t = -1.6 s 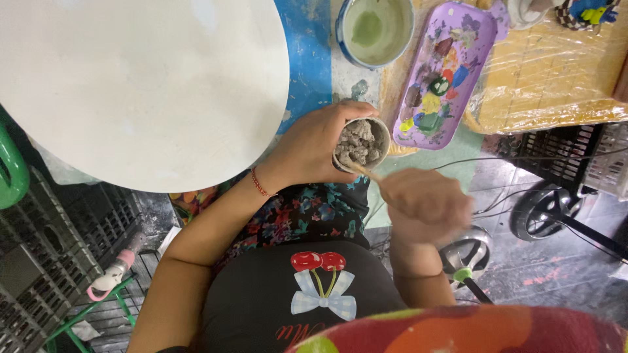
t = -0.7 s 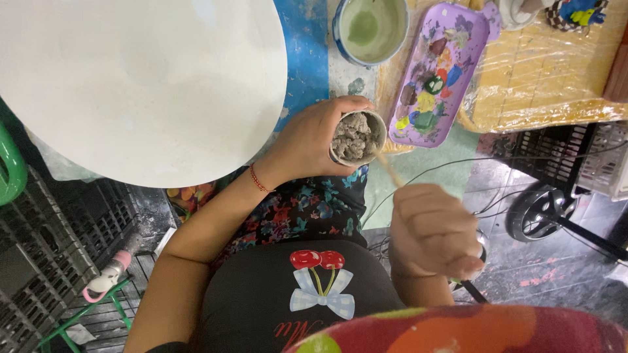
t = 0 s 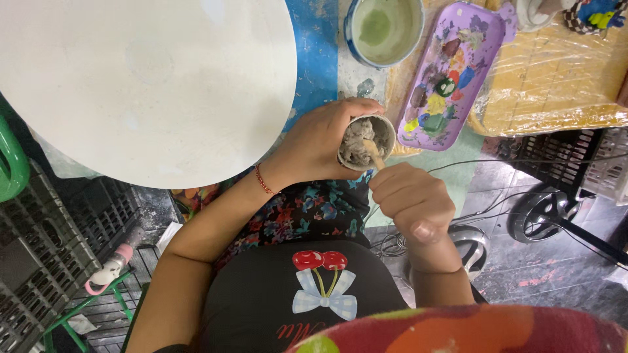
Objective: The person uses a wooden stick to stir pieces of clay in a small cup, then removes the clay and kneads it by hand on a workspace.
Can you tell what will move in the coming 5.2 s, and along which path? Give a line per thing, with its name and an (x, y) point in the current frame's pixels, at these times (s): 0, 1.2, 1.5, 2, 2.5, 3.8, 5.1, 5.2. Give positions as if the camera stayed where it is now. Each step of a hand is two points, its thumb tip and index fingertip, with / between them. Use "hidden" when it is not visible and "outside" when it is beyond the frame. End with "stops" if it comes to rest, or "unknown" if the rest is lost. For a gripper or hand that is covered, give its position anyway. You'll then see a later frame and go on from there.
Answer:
wooden stirring stick: (378, 162) (382, 165) (388, 165) (398, 166) (374, 151) (407, 146) hidden hidden
right hand: (421, 226)/(414, 223) (492, 201)/(438, 209) (434, 159)/(396, 177) (514, 214)/(455, 215) (460, 180)/(419, 192) (527, 145)/(477, 173) (416, 194)/(399, 203) (405, 197)/(390, 203)

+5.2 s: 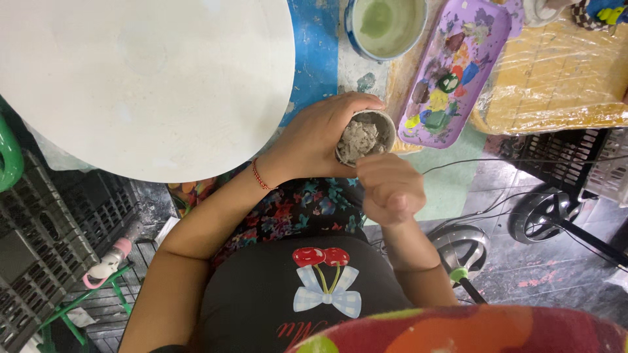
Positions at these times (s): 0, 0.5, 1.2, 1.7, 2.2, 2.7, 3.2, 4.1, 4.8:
wooden stirring stick: hidden (415, 183) (366, 164) (385, 174) (370, 164) (374, 178) hidden hidden (396, 159)
right hand: (405, 197)/(390, 202) (555, 258)/(479, 249) (429, 197)/(411, 203) (482, 220)/(436, 230) (450, 197)/(414, 208) (442, 244)/(426, 237) (397, 211)/(390, 211) (417, 173)/(405, 188) (506, 233)/(452, 223)

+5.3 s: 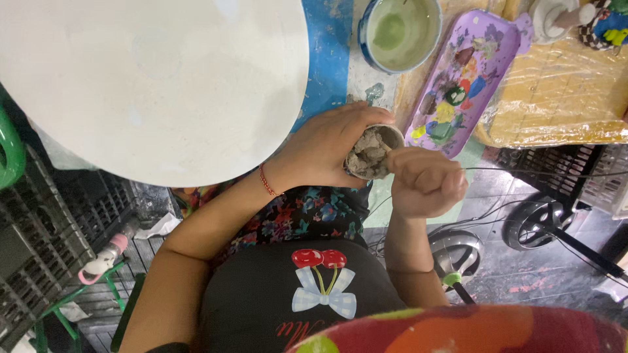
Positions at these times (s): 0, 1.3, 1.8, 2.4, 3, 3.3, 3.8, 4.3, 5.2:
wooden stirring stick: (388, 151) hidden (398, 154) (395, 155) (393, 154) (409, 158) (401, 151) (408, 145) (410, 148)
right hand: (463, 172)/(431, 194) (418, 177)/(411, 189) (463, 196)/(449, 207) (461, 198)/(448, 206) (458, 198)/(428, 205) (483, 223)/(434, 221) (497, 162)/(456, 182) (503, 136)/(468, 158) (496, 119)/(473, 147)

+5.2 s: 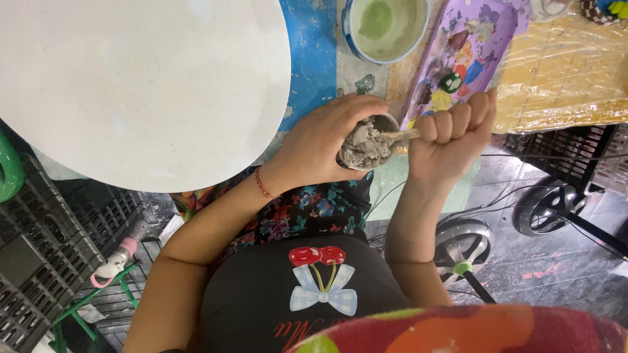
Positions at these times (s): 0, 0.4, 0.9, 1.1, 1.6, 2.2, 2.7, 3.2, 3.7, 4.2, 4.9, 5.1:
wooden stirring stick: (408, 135) (412, 160) (338, 215) (313, 226) hidden hidden (398, 173) (416, 200) (455, 190) (506, 170) (500, 102) (494, 96)
lump of gray clay: hidden (364, 151) (364, 151) (364, 151) (365, 151) (368, 171) (361, 197) (370, 218) (360, 232) (341, 195) (360, 183) (359, 180)
left hand: (370, 172)/(384, 107) (332, 160)/(357, 106) (339, 111)/(355, 171) (343, 113)/(346, 172) (365, 95)/(380, 147) (392, 139)/(410, 152) (398, 167)/(401, 178) (401, 193)/(407, 201) (389, 204)/(385, 219) (341, 164)/(343, 188) (359, 160)/(383, 152) (354, 161)/(379, 154)
right hand: (497, 98)/(473, 130) (554, 176)/(498, 191) (421, 287)/(396, 250) (358, 303)/(358, 261) (492, 119)/(454, 169) (549, 77)/(490, 142) (562, 84)/(497, 144) (592, 95)/(526, 158) outside/(591, 155) (620, 146)/(573, 173) (564, 117)/(547, 104) (548, 110)/(535, 95)

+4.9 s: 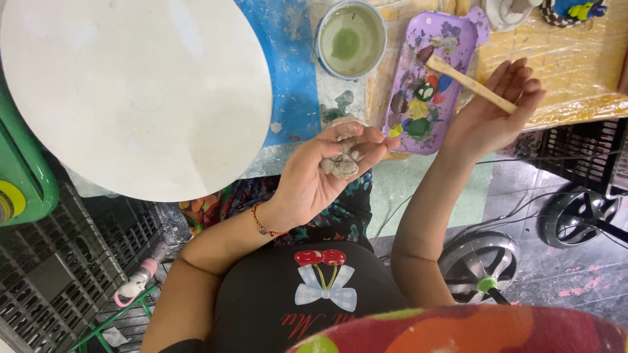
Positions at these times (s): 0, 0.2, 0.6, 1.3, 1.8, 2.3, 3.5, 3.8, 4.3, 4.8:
wooden stirring stick: (471, 84) (463, 79) (437, 75) (437, 75) (437, 75) (437, 75) (437, 75) (443, 68) (395, 160) (370, 159)
lump of gray clay: (341, 165) (341, 162) (336, 150) (343, 166) (345, 163) hidden hidden hidden hidden hidden
left hand: (339, 144)/(358, 134) (336, 146)/(356, 136) (326, 143)/(356, 113) (334, 157)/(363, 174) (354, 164)/(367, 168) (294, 128)/(299, 161) (351, 171)/(339, 109) (356, 174)/(330, 103) (338, 171)/(348, 101) (340, 170)/(348, 107)
right hand: (544, 97)/(525, 86) (525, 91)/(512, 78) (505, 97)/(518, 90) (353, 190)/(407, 144) (347, 196)/(366, 126) (374, 155)/(386, 138) (409, 130)/(421, 125) (447, 82)/(458, 74) (419, 169)/(417, 154) (425, 170)/(405, 158)

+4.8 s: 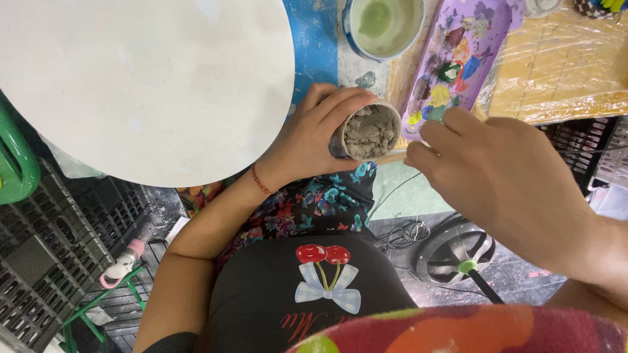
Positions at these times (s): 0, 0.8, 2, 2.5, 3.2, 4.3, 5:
small paper cup of clay: (368, 131) (369, 126) (369, 122) (371, 125) (374, 127) (375, 117) (375, 117)
wooden stirring stick: (398, 156) (385, 154) (387, 148) (392, 148) (396, 149) (408, 161) (392, 146)
lump of gray clay: hidden hidden hidden hidden (329, 145) (322, 147) (362, 134)
left hand: (356, 165)/(371, 99) (364, 156)/(372, 93) (371, 149)/(365, 86) (370, 153)/(365, 88) (367, 164)/(361, 93) (358, 156)/(339, 129) (339, 105)/(373, 79)
right hand: (453, 169)/(433, 155) (392, 163)/(411, 162) (388, 155)/(396, 150) (391, 153)/(401, 148) (396, 157)/(408, 152) (397, 158)/(411, 151) (395, 157)/(407, 161)

